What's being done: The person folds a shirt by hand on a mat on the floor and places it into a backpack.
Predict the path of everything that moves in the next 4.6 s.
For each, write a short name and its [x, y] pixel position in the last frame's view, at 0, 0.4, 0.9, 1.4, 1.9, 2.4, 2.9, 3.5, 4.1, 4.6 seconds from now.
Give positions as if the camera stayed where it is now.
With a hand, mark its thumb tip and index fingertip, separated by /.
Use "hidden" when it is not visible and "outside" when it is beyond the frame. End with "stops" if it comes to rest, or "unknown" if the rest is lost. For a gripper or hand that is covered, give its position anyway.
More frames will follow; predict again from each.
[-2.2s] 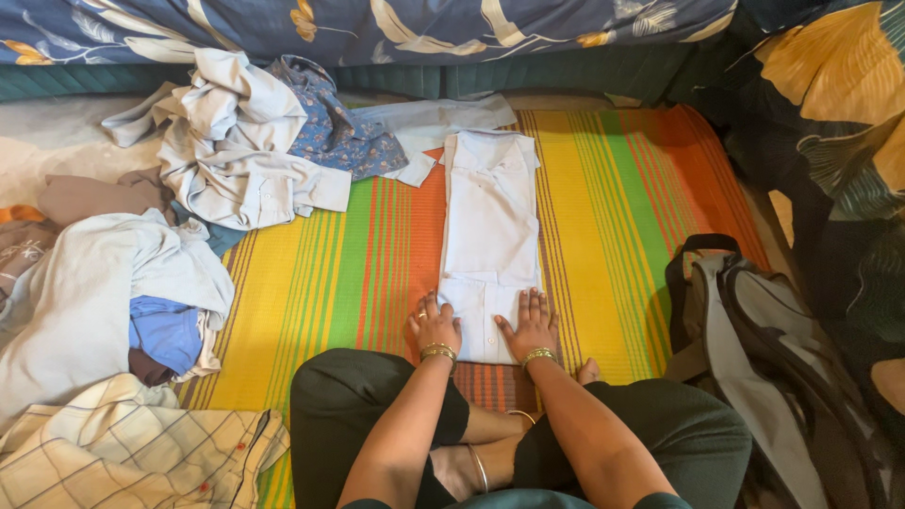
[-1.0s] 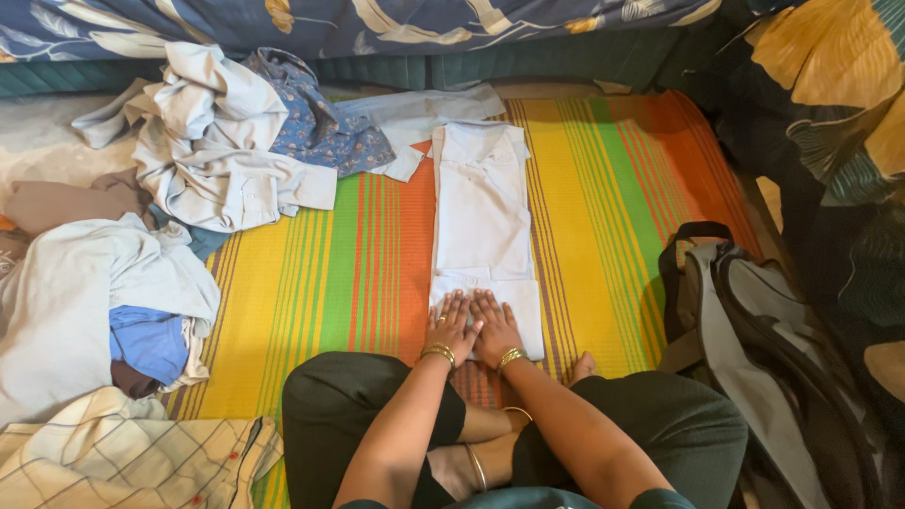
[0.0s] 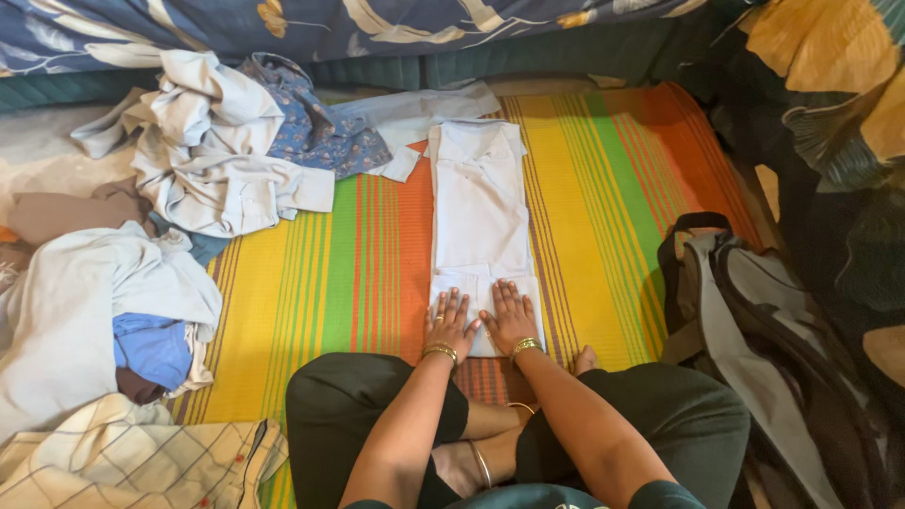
left hand: [478, 321]/[465, 294] [442, 304]/[415, 287] [486, 312]/[476, 285] [484, 303]/[469, 277] [469, 306]/[443, 282] [491, 328]/[482, 289] [502, 341]/[492, 300] [503, 352]/[474, 300] [485, 346]/[475, 307] [482, 336]/[484, 327]
right hand: [483, 312]/[498, 284] [521, 297]/[544, 278] [485, 307]/[495, 278] [483, 300]/[499, 269] [517, 303]/[543, 280] [504, 310]/[519, 287] [492, 317]/[498, 287] [498, 317]/[518, 287] [501, 334]/[523, 293] [502, 340]/[494, 314]

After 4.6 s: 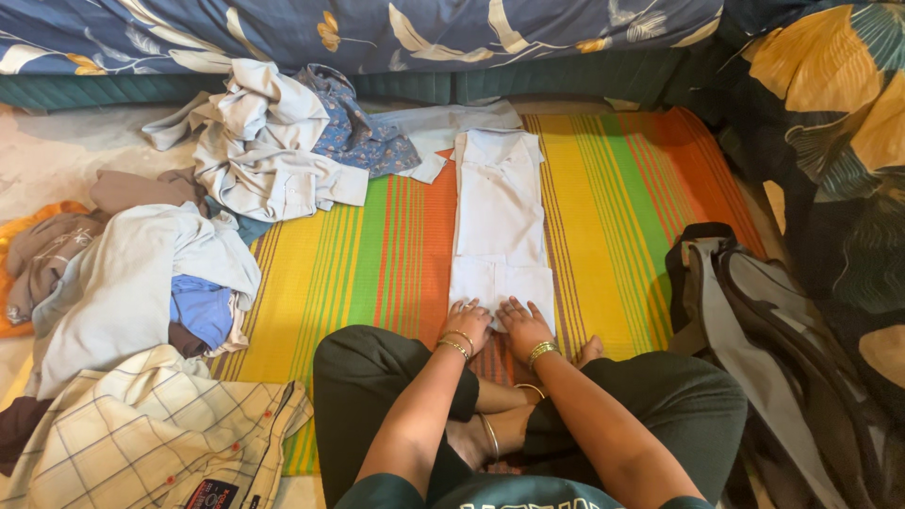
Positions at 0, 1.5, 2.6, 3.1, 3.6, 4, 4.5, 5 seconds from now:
white button-up shirt: [501, 230] [496, 226] [487, 247] [490, 256] [490, 259] stops
left hand: [487, 330]/[489, 322] [466, 309]/[471, 297] [456, 315]/[449, 315] [449, 276]/[449, 290] [465, 300]/[458, 305] [456, 289]/[448, 299] [449, 289]/[440, 299] [448, 291]/[438, 304]
right hand: [506, 334]/[499, 310] [511, 306]/[507, 298] [538, 333]/[551, 327] [533, 284]/[539, 297] stops

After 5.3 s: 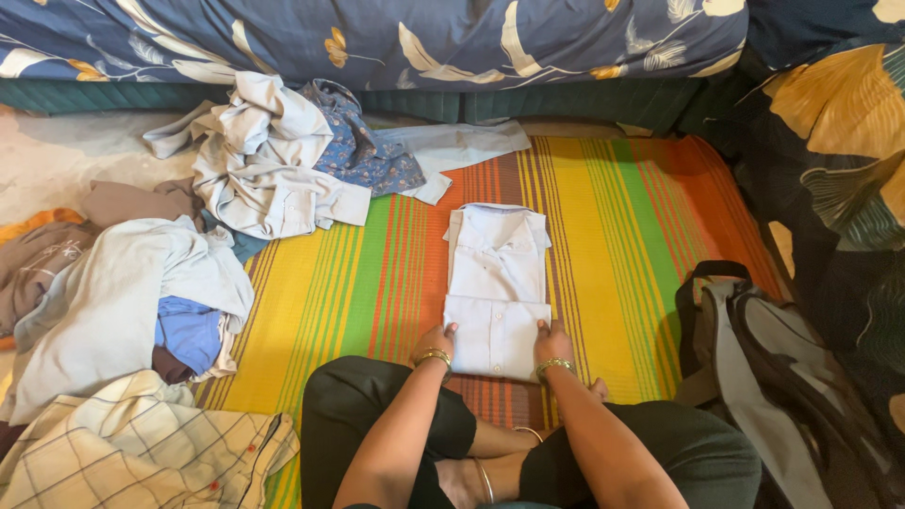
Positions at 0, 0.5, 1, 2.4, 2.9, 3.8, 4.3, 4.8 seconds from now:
left hand: [452, 321]/[442, 332] [493, 340]/[490, 316] [488, 337]/[490, 314] [487, 332]/[482, 307] [482, 328]/[472, 303] [478, 326]/[460, 299] [478, 332]/[456, 304] [444, 331]/[430, 323]
right hand: [543, 321]/[549, 326] [498, 340]/[498, 313] [493, 339]/[498, 305] [491, 336]/[498, 304] [487, 332]/[498, 304] [487, 334]/[498, 306] [493, 335]/[509, 309] [534, 340]/[554, 324]

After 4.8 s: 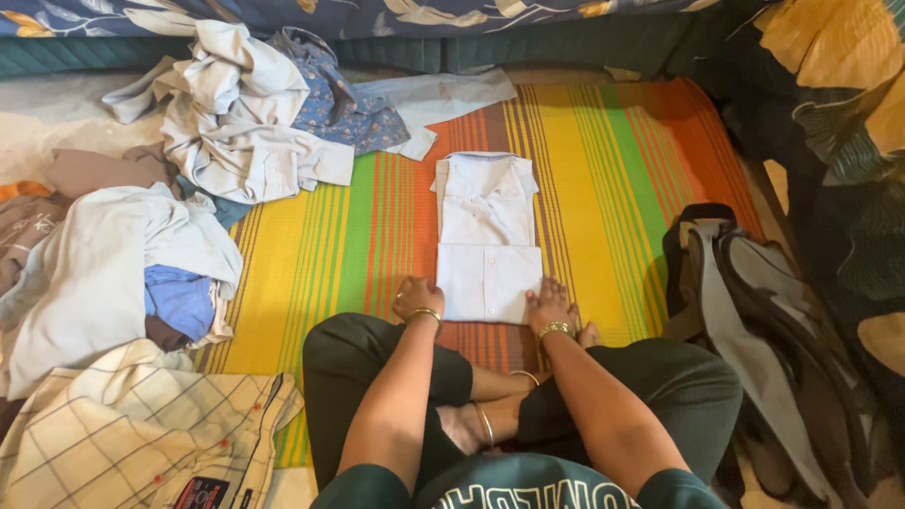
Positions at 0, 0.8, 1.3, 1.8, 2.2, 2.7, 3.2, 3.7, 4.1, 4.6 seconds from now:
left hand: [438, 287]/[423, 280] [444, 301]/[429, 304] [425, 284]/[422, 284] [473, 303]/[472, 278] [479, 293]/[481, 267] [475, 291]/[476, 263] [477, 286]/[474, 258] [453, 270]/[434, 251] [460, 270]/[454, 248] [492, 284]/[494, 264]
right hand: [528, 291]/[546, 275] [532, 302]/[543, 302] [550, 287]/[553, 284] [484, 307]/[481, 279] [485, 286]/[495, 256] [478, 279]/[501, 246] [480, 274]/[504, 246] [521, 267]/[551, 254] [499, 273]/[521, 247] [476, 296]/[483, 263]

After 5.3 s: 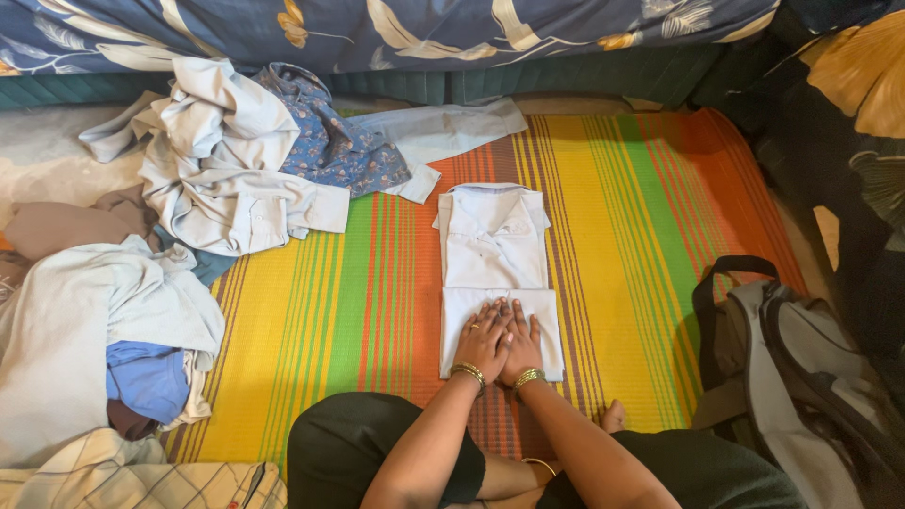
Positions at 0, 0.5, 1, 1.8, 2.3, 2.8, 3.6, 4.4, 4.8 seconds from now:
left hand: [508, 335]/[509, 312] [504, 331]/[490, 302] [486, 335]/[461, 306] [445, 343]/[432, 320] [435, 358]/[433, 359] [438, 357]/[432, 360] [429, 352]/[418, 323] [431, 322]/[435, 339] [437, 318]/[450, 351]
right hand: [489, 345]/[498, 306] [492, 343]/[497, 306] [485, 349]/[499, 309] [560, 332]/[567, 324] [557, 360]/[561, 359] [550, 362]/[561, 359] [563, 356]/[568, 352] [556, 337]/[556, 359] [548, 340]/[558, 357]

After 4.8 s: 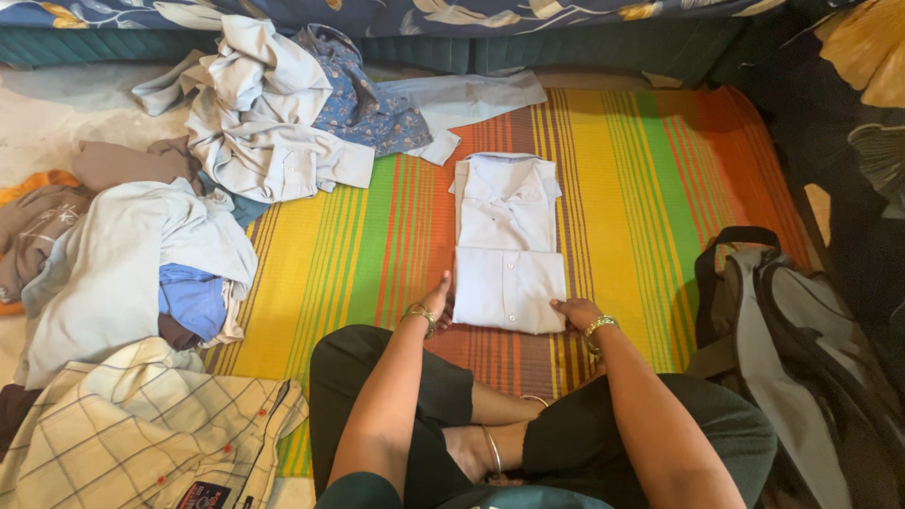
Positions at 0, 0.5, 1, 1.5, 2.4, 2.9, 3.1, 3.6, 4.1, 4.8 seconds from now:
white button-up shirt: [509, 243] [505, 241] [504, 249] [504, 247] [499, 270] [490, 285] [490, 283] [483, 290] [509, 242] [500, 258]
left hand: [449, 271]/[459, 306] [451, 285]/[454, 294] [440, 300]/[444, 274] [446, 281]/[466, 262] [457, 270]/[449, 279] [457, 283]/[443, 281] [450, 277]/[437, 276] [450, 273]/[421, 264] [471, 265]/[456, 247] [468, 280]/[449, 271]
right hand: [551, 299]/[560, 316] [568, 297]/[566, 286] [565, 315]/[572, 265] [566, 299]/[564, 260] [545, 287]/[548, 295] [526, 293]/[543, 296] [526, 285]/[543, 291] [521, 279]/[549, 270] [549, 267]/[555, 256] [530, 287]/[543, 279]

